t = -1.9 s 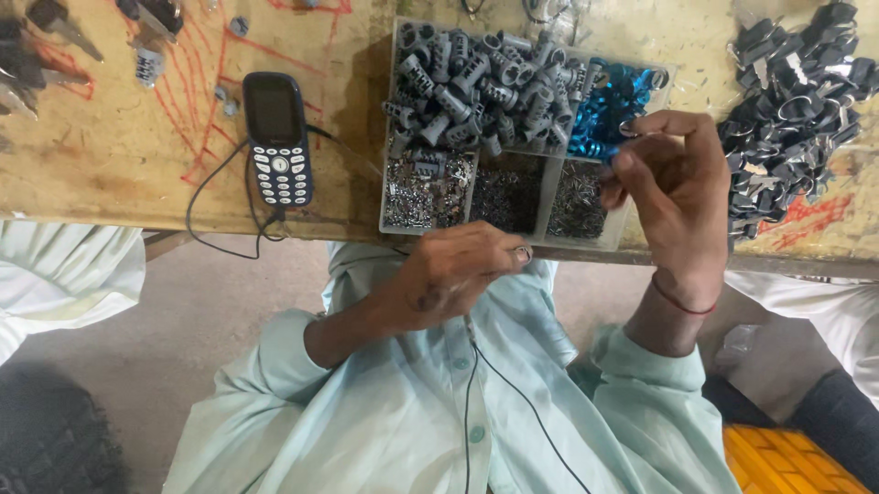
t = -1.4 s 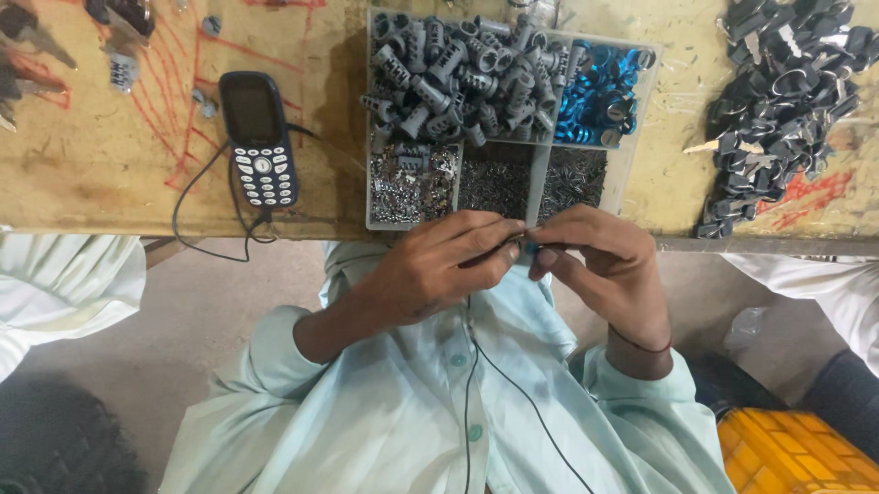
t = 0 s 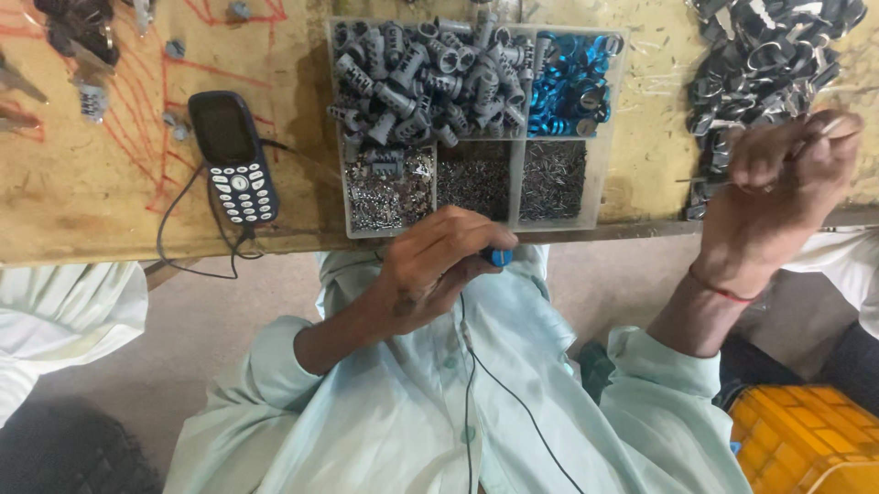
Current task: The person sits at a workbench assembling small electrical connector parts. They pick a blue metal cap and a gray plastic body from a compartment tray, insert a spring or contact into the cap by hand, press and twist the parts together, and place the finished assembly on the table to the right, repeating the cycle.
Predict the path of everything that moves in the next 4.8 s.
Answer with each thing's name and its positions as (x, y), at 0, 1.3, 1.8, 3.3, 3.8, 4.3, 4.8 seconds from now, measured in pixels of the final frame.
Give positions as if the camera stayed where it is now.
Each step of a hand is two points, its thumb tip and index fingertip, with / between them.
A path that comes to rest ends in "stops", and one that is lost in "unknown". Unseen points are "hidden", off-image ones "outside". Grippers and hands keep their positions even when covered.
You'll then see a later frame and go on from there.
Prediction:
blue metal cap: (501, 257) (647, 140) stops
gray slotted cylinder body: (489, 254) (638, 130) stops
left hand: (495, 266)/(501, 240) (396, 226)/(391, 220) (404, 240)/(391, 229) (466, 243)/(465, 221) (459, 232)/(461, 222) (470, 237)/(471, 228) (485, 236)/(492, 225)
right hand: (810, 150)/(813, 138) (471, 214)/(475, 200) (473, 209)/(473, 198) (495, 237)/(500, 219) (545, 200)/(552, 193) (537, 200)/(542, 191) (495, 238)/(510, 230)

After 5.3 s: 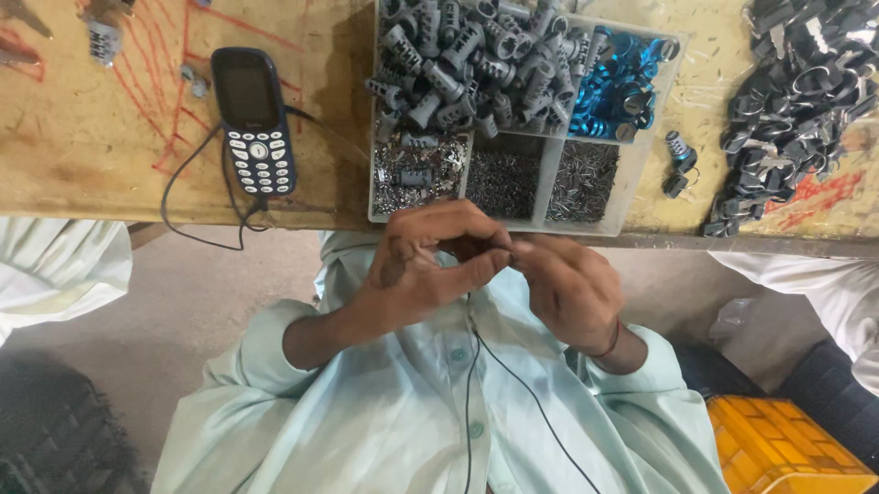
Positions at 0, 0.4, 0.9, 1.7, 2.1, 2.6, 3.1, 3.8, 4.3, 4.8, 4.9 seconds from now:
gray slotted cylinder body: hidden hidden hidden (496, 258) (511, 278) (522, 246) hidden hidden hidden (545, 251) (544, 254)
blue metal cap: hidden hidden hidden hidden hidden hidden hidden hidden (645, 154) (553, 255) (553, 259)
left hand: (498, 257)/(502, 242) (460, 293)/(467, 284) (438, 282)/(443, 273) (489, 267)/(478, 264) (498, 288)/(485, 281) (517, 271)/(518, 240) (514, 279)/(522, 265) (517, 256)/(519, 248) (516, 257)/(523, 249) (513, 278)/(533, 263) (516, 281)/(533, 271)
right hand: (521, 253)/(530, 240) (492, 283)/(492, 262) (468, 253)/(466, 226) (514, 257)/(498, 241) (529, 275)/(506, 258) (514, 260)/(528, 224) (619, 112)/(625, 104) (647, 92)/(662, 90) (649, 165)/(646, 136) (568, 256)/(562, 236) (563, 264)/(554, 252)

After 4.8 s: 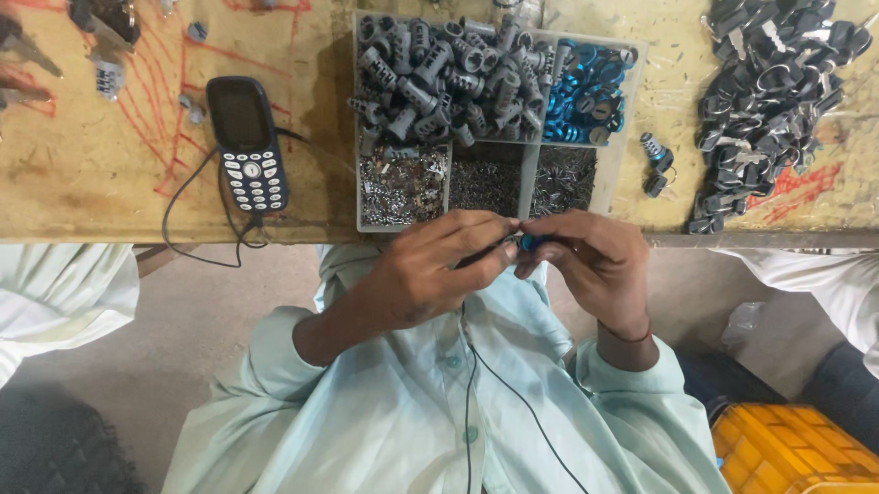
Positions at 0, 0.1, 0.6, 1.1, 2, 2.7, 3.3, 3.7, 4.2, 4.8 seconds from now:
black-headed keys on a ring: (658, 174) (658, 174) (658, 174) (673, 180) (544, 286) hidden hidden hidden hidden hidden
blue metal cap: (527, 243) (527, 247) (519, 250) (511, 253) hidden hidden hidden hidden hidden hidden
left hand: (489, 267)/(505, 249) (492, 270)/(505, 257) (508, 269)/(522, 235) (513, 260)/(517, 233) (477, 294)/(470, 285) (418, 230)/(414, 220) (476, 233)/(487, 218) (485, 250)/(490, 231) (502, 244)/(511, 228) (494, 239)/(496, 223)
right hand: (544, 246)/(536, 226) (540, 253)/(529, 241) (507, 243)/(515, 219) (663, 188)/(682, 171) (565, 335)/(526, 258) (494, 216)/(501, 205) (511, 231)/(506, 230) (511, 243)/(507, 236) (521, 224)/(521, 196) (571, 202)/(568, 190)

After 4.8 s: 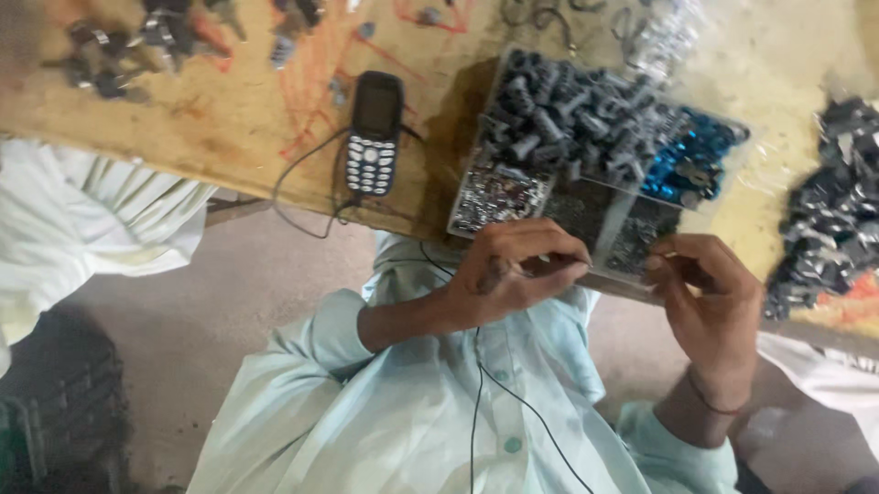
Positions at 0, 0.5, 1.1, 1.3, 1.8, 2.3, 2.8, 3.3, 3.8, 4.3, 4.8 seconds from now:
gray slotted cylinder body: hidden hidden hidden hidden (616, 151) (584, 280) (585, 294) (589, 297) (585, 292) (584, 291) (572, 289)
left hand: (578, 274)/(583, 260) (582, 284)/(588, 277) (565, 280)/(573, 275) (555, 296)/(570, 272) (550, 288)/(555, 286) (561, 294)/(566, 292) (570, 301)/(560, 299) (570, 305)/(556, 304) (569, 295)/(567, 287) (572, 290)/(558, 285) (564, 296)/(552, 289)
right hand: (650, 259)/(651, 248) (596, 289)/(606, 282) (593, 280)/(592, 281) (586, 282)/(586, 283) (616, 167)/(649, 147) (579, 289)/(585, 264) (591, 286)/(604, 281) (596, 291)/(598, 285) (593, 297)/(591, 273) (588, 285)/(598, 272) (595, 290)/(585, 281)

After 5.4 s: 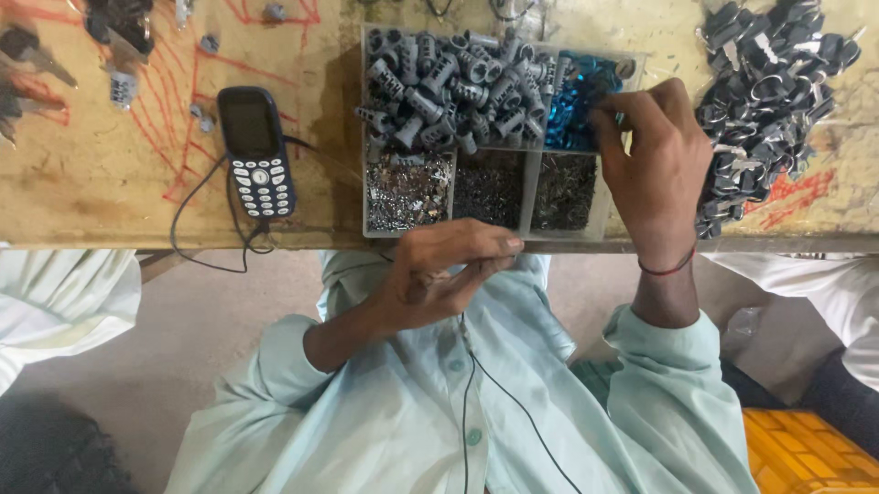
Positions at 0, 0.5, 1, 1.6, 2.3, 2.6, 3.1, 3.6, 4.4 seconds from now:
gray slotted cylinder body: hidden hidden (522, 234) (515, 235) (508, 236) (529, 243) (587, 191) (646, 137) (643, 133)
blue metal cap: hidden (615, 158) (531, 239) (517, 260) (521, 241) (541, 246) (532, 261) (650, 150) (645, 148)
black-headed keys on a ring: hidden hidden hidden hidden (702, 147) (587, 238) (618, 208) (651, 174) (646, 177)
left hand: (503, 262)/(513, 249) (501, 242)/(506, 234) (506, 261)/(517, 248) (512, 267)/(526, 241) (520, 248)/(528, 224) (528, 254)/(548, 228) (524, 267)/(539, 247) (427, 216)/(430, 206) (478, 232)/(474, 225)
right hand: (595, 127)/(605, 113) (602, 159)/(605, 147) (548, 239)/(535, 227) (534, 262)/(526, 227) (707, 141)/(707, 141) (621, 213)/(629, 206) (571, 266)/(546, 224) (643, 160)/(640, 140) (530, 211)/(528, 210)

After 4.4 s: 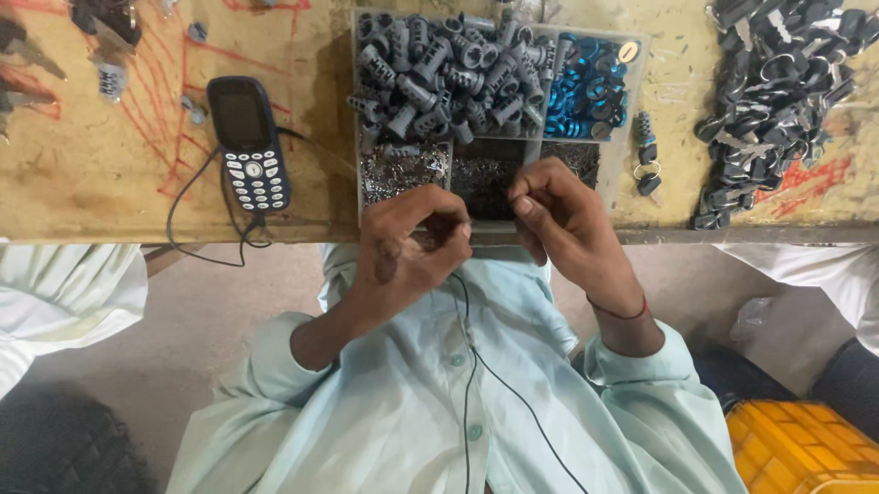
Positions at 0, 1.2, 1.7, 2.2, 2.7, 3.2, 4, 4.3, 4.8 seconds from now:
left hand: (466, 226)/(461, 219) (490, 226)/(492, 212) (489, 230)/(495, 220) (497, 231)/(508, 224) (493, 237)/(504, 226) (470, 221)/(475, 212) (476, 241)/(477, 229) (511, 237)/(519, 232) (506, 258)/(511, 247)
right hand: (521, 204)/(519, 203) (510, 222)/(519, 211) (562, 191)/(569, 182) (523, 234)/(534, 228) (539, 236)/(534, 233) (661, 217)/(662, 200) (559, 193)/(563, 181) (528, 256)/(537, 241) (525, 265)/(533, 251)

